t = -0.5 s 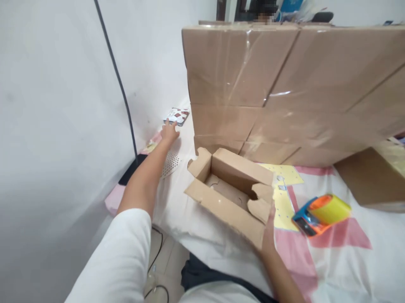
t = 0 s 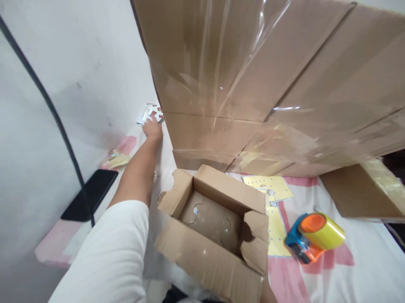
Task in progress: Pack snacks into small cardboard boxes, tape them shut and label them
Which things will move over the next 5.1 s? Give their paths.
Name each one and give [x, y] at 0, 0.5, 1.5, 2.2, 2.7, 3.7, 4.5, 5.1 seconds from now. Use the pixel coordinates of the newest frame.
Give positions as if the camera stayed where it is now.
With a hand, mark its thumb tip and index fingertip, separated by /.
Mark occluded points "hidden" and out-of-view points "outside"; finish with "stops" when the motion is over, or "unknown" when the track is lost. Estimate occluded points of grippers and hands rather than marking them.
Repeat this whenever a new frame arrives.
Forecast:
small cardboard box: [216, 218] [214, 218] [226, 222] [219, 222] [222, 227] [222, 227] [237, 247] [242, 246]
snack packet: [151, 114] [129, 124] [244, 223] [262, 224] [257, 236] [245, 267] stops
left hand: [161, 115]/[161, 121] [111, 129]/[118, 135] [234, 199]/[225, 202] [245, 228]/[252, 208] [258, 233]/[254, 223] [276, 231]/[273, 213] [198, 254]/[196, 225] [212, 256]/[215, 229]

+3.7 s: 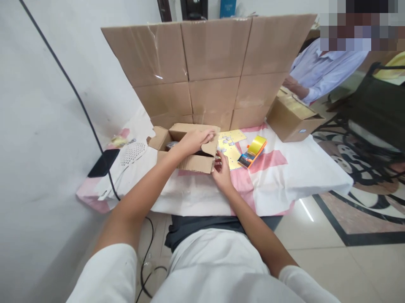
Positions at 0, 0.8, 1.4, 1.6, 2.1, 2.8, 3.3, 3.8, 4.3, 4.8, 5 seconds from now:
small cardboard box: [187, 150] [188, 145] [193, 147] stops
left hand: [212, 136]/[215, 133] [159, 136]/[157, 127] [171, 146]/[175, 140] [172, 146]/[175, 141] [175, 145]/[178, 144] stops
right hand: [211, 165]/[215, 150] [218, 132]/[222, 118] [215, 133]/[212, 130] [215, 139]/[210, 139] stops

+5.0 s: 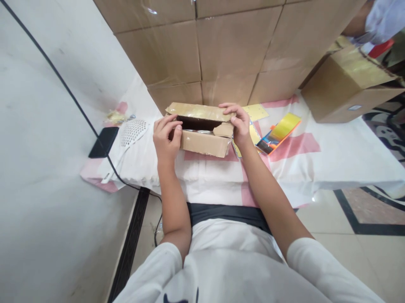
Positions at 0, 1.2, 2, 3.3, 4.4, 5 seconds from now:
small cardboard box: [204, 130] [203, 136] [203, 132] [200, 140] stops
orange and blue tape dispenser with yellow tape: [279, 134] [279, 134] [279, 134] [262, 153] [263, 152] [274, 154]
left hand: [179, 125]/[183, 124] [187, 134]/[167, 107] [212, 141]/[207, 130] [268, 176]/[259, 171] [270, 189]/[260, 182] [273, 195]/[267, 188]
right hand: [233, 119]/[225, 115] [229, 113]/[226, 105] unknown

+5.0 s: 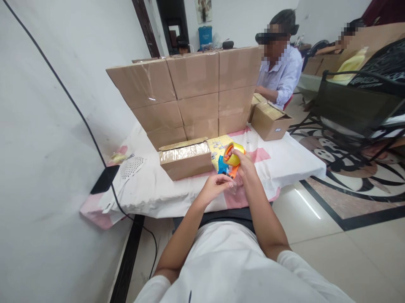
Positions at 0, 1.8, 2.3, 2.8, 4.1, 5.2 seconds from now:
orange and blue tape dispenser with yellow tape: [231, 160] [225, 163] [234, 158] [241, 154] [245, 155] [245, 155]
strip of clear tape: [233, 178] [220, 178] [224, 182] [210, 171] [178, 161] [169, 155]
left hand: [236, 185]/[234, 184] [221, 177]/[219, 180] [226, 182]/[226, 183] [210, 169]/[209, 168] [151, 160]/[143, 153] [162, 163]/[167, 159]

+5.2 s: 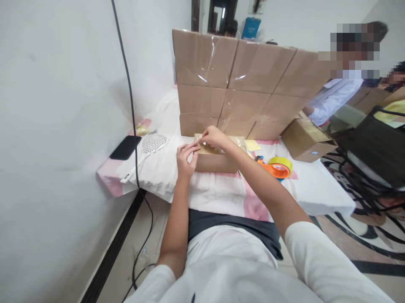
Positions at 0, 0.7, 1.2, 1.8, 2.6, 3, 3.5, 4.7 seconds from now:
small cardboard box: [218, 155] [218, 154] [219, 155] [219, 155] [217, 151] [213, 148] [213, 149] [210, 147]
small white label sticker: hidden hidden hidden hidden [251, 145] [249, 157] [251, 157] [238, 148]
left hand: [197, 151]/[201, 149] [199, 154]/[200, 149] [199, 154]/[199, 148] [199, 155]/[198, 148] [196, 156]/[195, 149] [189, 155]/[188, 148] [188, 155]/[188, 148] [185, 155]/[185, 147]
right hand: [200, 142]/[202, 144] [193, 137]/[203, 141] [199, 140]/[204, 136] [221, 131]/[224, 129] [250, 146]/[248, 146] [258, 149]/[255, 150] [253, 156]/[252, 157] [240, 145]/[238, 142]

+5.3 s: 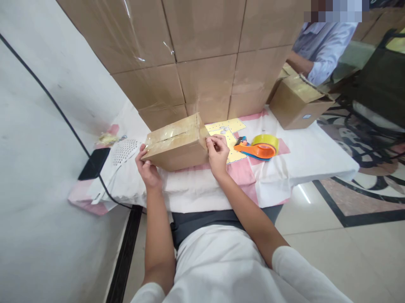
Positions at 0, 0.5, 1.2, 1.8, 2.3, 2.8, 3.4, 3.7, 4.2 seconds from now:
small cardboard box: [177, 144] [178, 143] [181, 145] [184, 147] [184, 150] [184, 149] [181, 150] [182, 153] [357, 130]
left hand: [148, 160]/[147, 150] [149, 161]/[146, 151] [152, 160]/[149, 151] [154, 160]/[152, 152] [155, 160]/[152, 152] [154, 159]/[153, 149] [154, 160]/[152, 152] [146, 161]/[151, 150] [148, 160]/[158, 146]
right hand: [209, 137]/[207, 141] [214, 144]/[215, 131] [214, 146]/[208, 144] [212, 147]/[212, 148] [213, 153]/[211, 150] [213, 151]/[212, 152] [198, 165]/[212, 127] [198, 166]/[213, 119] [359, 148]/outside

